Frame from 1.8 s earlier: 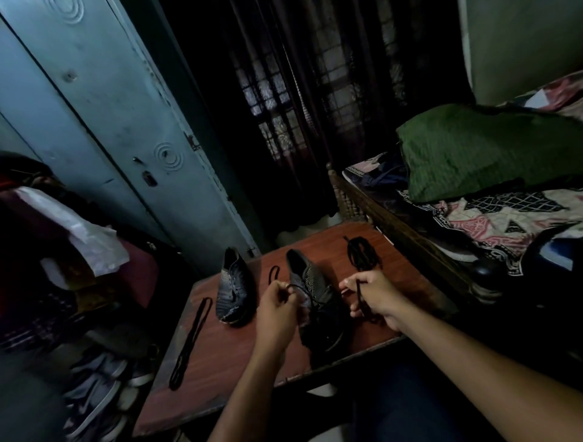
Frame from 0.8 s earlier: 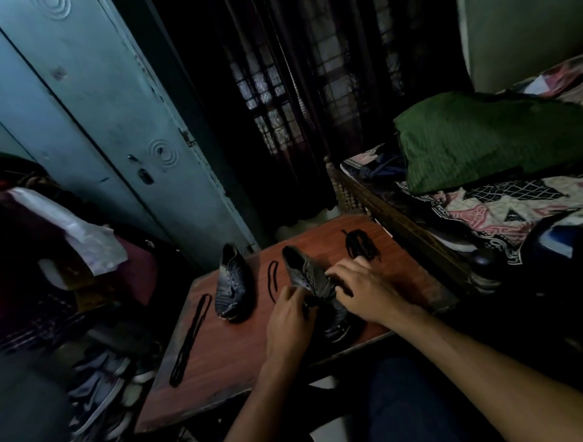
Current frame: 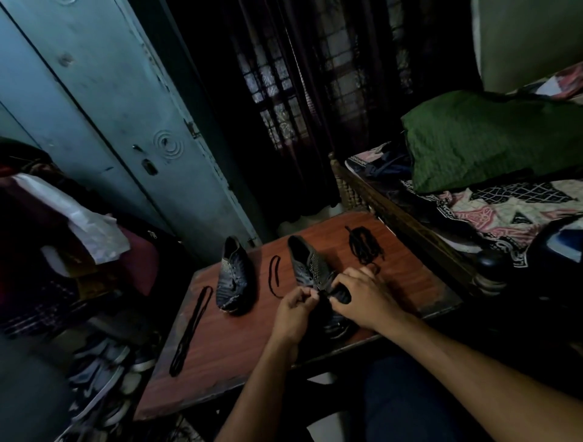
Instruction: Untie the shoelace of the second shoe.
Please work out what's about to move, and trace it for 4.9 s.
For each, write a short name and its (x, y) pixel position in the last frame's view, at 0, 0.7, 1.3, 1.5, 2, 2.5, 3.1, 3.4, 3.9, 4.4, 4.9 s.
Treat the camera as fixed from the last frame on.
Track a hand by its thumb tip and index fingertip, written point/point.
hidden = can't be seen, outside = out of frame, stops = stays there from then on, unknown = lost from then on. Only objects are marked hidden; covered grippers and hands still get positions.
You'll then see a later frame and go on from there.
dark grey striped shoe: (319, 284) (311, 284) (301, 281) (301, 282) (303, 281) (300, 284) (302, 279) (300, 281) (301, 279) (304, 281) (303, 276)
black shoelace: (318, 294) (321, 298) (319, 298) (319, 297) (321, 304) (313, 300) (310, 304) (311, 305) (320, 305) (328, 311) (322, 291)
left hand: (317, 299)/(320, 300) (319, 309)/(319, 306) (319, 294)/(313, 291) (313, 290)/(311, 293) (323, 310)/(331, 309) (310, 294)/(317, 308) (307, 320)/(301, 324) (309, 295)/(312, 312) (318, 315)/(318, 319) (308, 300)/(308, 305) (319, 288)/(318, 301)
right hand: (327, 297)/(333, 288) (327, 302)/(324, 296) (329, 309)/(321, 303) (324, 305)/(321, 300) (326, 298)/(317, 290) (320, 311)/(316, 308) (316, 307)/(313, 305) (313, 322)/(309, 321) (323, 307)/(311, 296) (326, 311)/(324, 310) (327, 306)/(319, 290)

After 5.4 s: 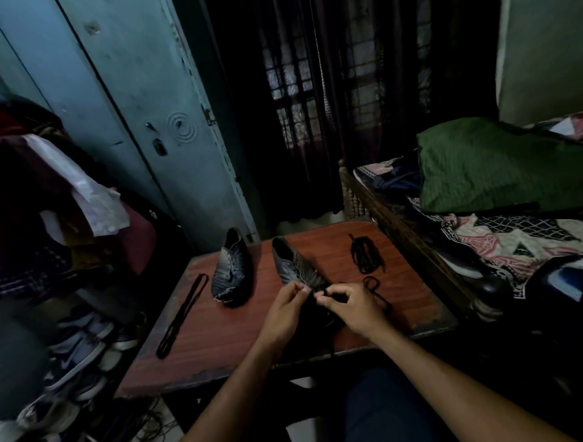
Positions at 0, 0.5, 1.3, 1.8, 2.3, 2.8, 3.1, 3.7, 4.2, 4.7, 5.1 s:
dark grey striped shoe: (304, 277) (298, 281) (287, 284) (285, 283) (289, 282) (290, 278) stops
black shoelace: (317, 295) (354, 286) (296, 315) (277, 313) (272, 320) (306, 326) (311, 308) (274, 319) (289, 319) stops
left hand: (308, 293)/(309, 297) (296, 303)/(294, 288) (281, 309)/(284, 311) (264, 300)/(269, 301) (272, 279)/(268, 292) (313, 309)/(311, 322) (304, 312)/(311, 297) (261, 293)/(260, 300) (289, 305)/(282, 302) (270, 305)/(265, 313) (276, 299)/(269, 309)
right hand: (319, 298)/(320, 301) (360, 256)/(360, 257) (304, 318)/(308, 306) (306, 314)/(310, 302) (306, 316)/(311, 304) (310, 315)/(308, 310) (315, 302)/(316, 316) (307, 318)/(314, 310) stops

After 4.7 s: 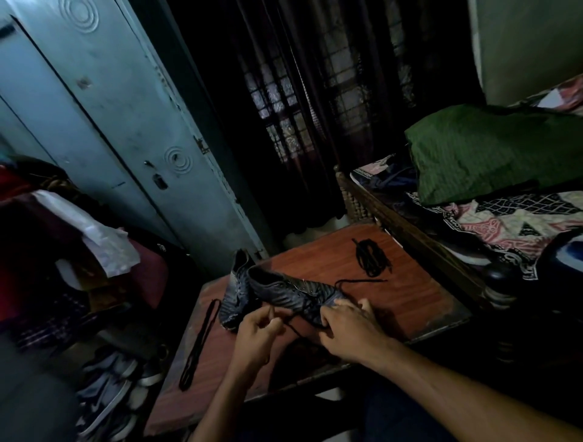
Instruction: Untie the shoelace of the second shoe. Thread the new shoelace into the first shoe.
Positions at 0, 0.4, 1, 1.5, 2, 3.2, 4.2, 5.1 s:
black shoelace: (294, 332) (298, 332) (296, 330) (317, 293) (351, 285) (344, 287) (341, 329) (318, 243)
left hand: (282, 323)/(279, 331) (286, 316)/(281, 327) (281, 325)/(282, 326) (302, 300)/(303, 309) (329, 302)/(330, 308) (325, 296)/(332, 296) (308, 341)/(327, 283) (291, 217)/(296, 215)
right hand: (317, 330)/(325, 321) (319, 330)/(325, 321) (320, 335)/(327, 326) (389, 273)/(380, 259) (385, 291)/(378, 291) (353, 282)/(355, 274) (346, 281)/(347, 277) (357, 277)/(357, 262)

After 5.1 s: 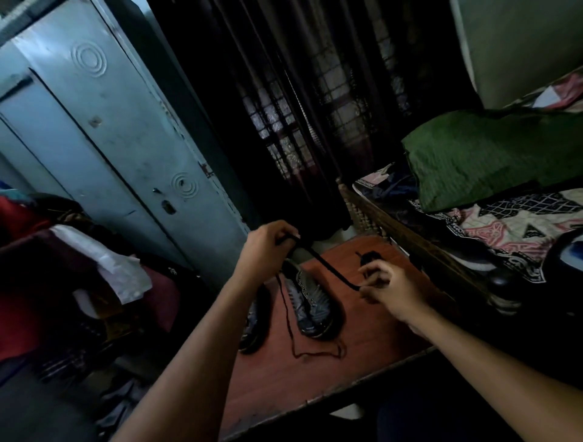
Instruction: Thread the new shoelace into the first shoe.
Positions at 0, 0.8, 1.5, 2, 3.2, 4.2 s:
black shoelace: (319, 260) (291, 367) (297, 375) (287, 376) (282, 386) (201, 355)
left hand: (290, 237)/(295, 234) (255, 333)/(259, 331) (247, 407)/(248, 403) (236, 396)/(237, 390) (223, 417)/(227, 409) (194, 415)/(191, 412)
right hand: (360, 291)/(358, 276) (333, 341)/(325, 339) (357, 337)/(347, 339) (357, 356)/(354, 359) (357, 354)/(354, 354) (224, 298)/(224, 299)

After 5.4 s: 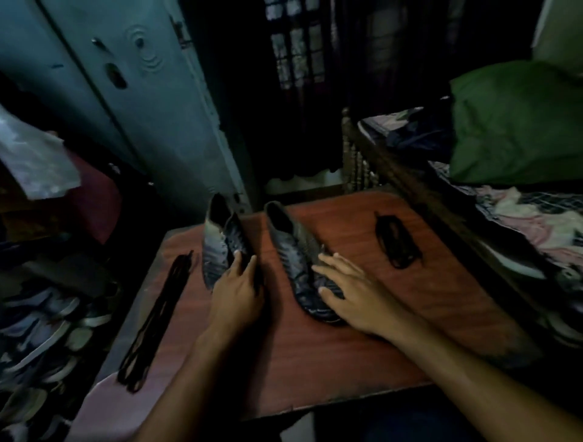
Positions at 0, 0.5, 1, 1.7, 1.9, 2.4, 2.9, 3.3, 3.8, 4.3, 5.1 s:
dark grey striped shoe: (304, 264) (317, 262) (338, 262) hidden hidden hidden hidden hidden hidden hidden hidden
dark grey striped shoe: (225, 248) (269, 263) (280, 295) stops
black shoelace: (398, 241) (398, 241) (400, 241) (426, 256) (408, 237) (403, 255) (394, 290) (367, 296) (368, 276) (369, 264) (331, 243)
left hand: (261, 277)/(251, 256) (308, 315)/(293, 275) (359, 304)/(358, 292) (408, 247)/(403, 256) (356, 220)/(368, 218) (315, 86)/(330, 132) (536, 179)/(466, 204) (337, 283)/(331, 261) (385, 231)/(403, 226) (346, 264)/(343, 249) (214, 217)/(204, 210)
right hand: (318, 284)/(312, 260) (360, 264)/(362, 246) (432, 244)/(430, 247) (477, 243)/(452, 249) (487, 265)/(507, 272) (465, 274)/(446, 294) (407, 290)/(403, 300) (401, 302)/(403, 317) (385, 308)/(375, 290) (414, 281)/(412, 287) (422, 281)/(419, 285)

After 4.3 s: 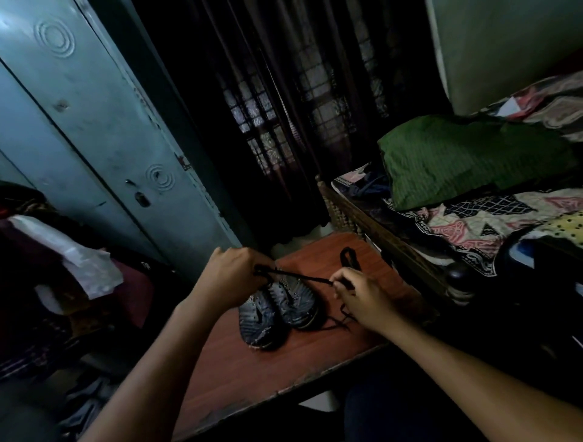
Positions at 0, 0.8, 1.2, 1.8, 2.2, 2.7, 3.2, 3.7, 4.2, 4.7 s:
black shoelace: (308, 278) (282, 271) (295, 350) (312, 288) (308, 305) (306, 331) (310, 328) (293, 287) (293, 363) (295, 361)
left hand: (277, 275)/(277, 268) (204, 266)/(198, 263) (266, 341)/(282, 299) (297, 280)/(294, 286) (260, 272)/(259, 279) (253, 282)/(251, 269) (298, 290)/(302, 290) (255, 287)/(257, 289) (329, 296)/(329, 293) (315, 294)/(321, 292)
right hand: (333, 280)/(332, 284) (344, 281)/(342, 284) (325, 290)/(321, 292) (327, 288)/(325, 289) (332, 281)/(328, 284) (338, 279)/(335, 281) (328, 286)/(323, 287) (333, 288)/(329, 289) (326, 295)/(318, 295) (326, 291)/(324, 288)

